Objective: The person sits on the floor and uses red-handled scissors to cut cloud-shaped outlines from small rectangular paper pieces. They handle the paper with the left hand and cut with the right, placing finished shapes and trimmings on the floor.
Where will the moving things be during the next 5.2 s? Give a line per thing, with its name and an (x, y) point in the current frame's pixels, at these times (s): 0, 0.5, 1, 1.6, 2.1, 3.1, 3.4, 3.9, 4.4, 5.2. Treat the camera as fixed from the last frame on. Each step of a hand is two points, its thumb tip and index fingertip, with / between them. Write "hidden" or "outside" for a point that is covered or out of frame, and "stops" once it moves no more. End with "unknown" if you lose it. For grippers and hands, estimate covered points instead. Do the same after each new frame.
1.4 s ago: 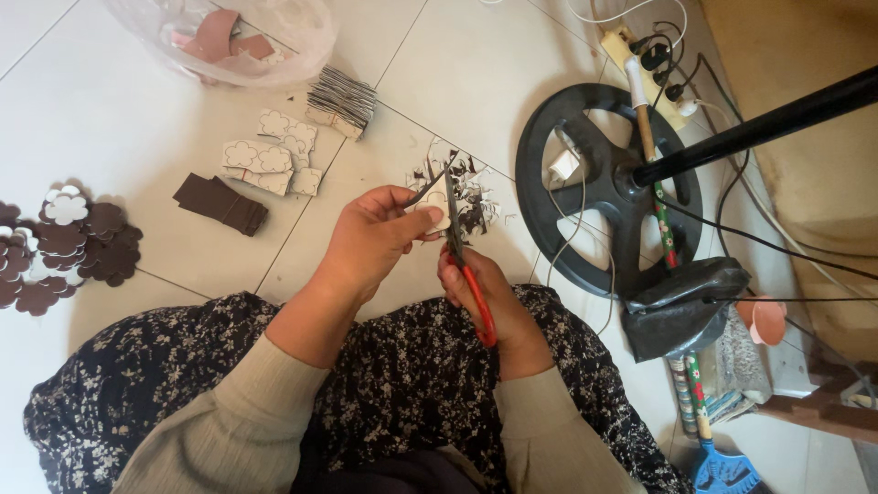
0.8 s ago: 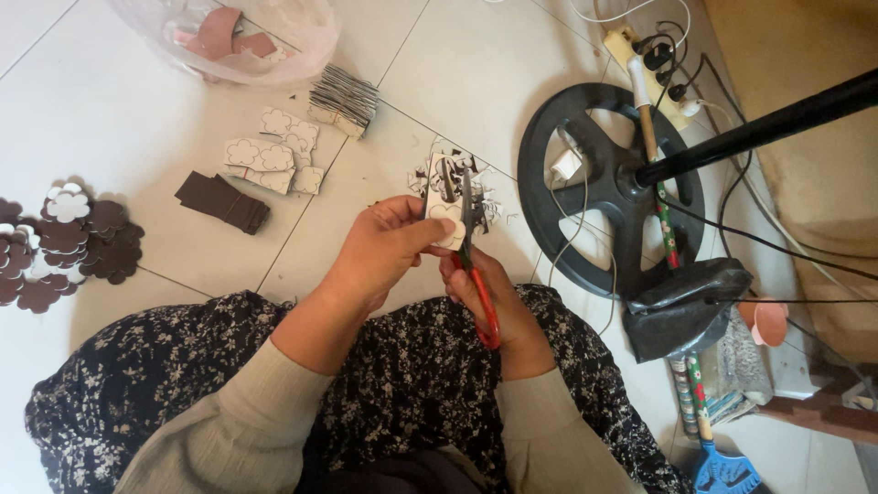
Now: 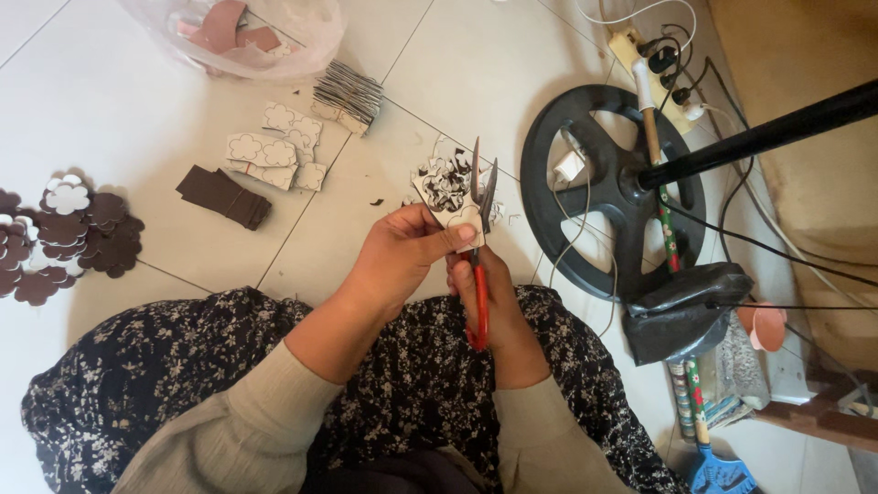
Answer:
small white paper piece with cloud outline: (460, 224) (464, 226) (455, 219) (450, 217) (445, 215) (442, 199) (438, 194) (428, 196) (441, 189) (440, 194)
left hand: (466, 230)/(450, 237) (467, 228)/(455, 237) (458, 219)/(459, 230) (449, 215)/(451, 225) (444, 214)/(447, 221) (449, 214)/(452, 220) (443, 212)/(448, 216) (436, 208)/(439, 210) (446, 200)/(440, 218) (443, 207)/(443, 216)

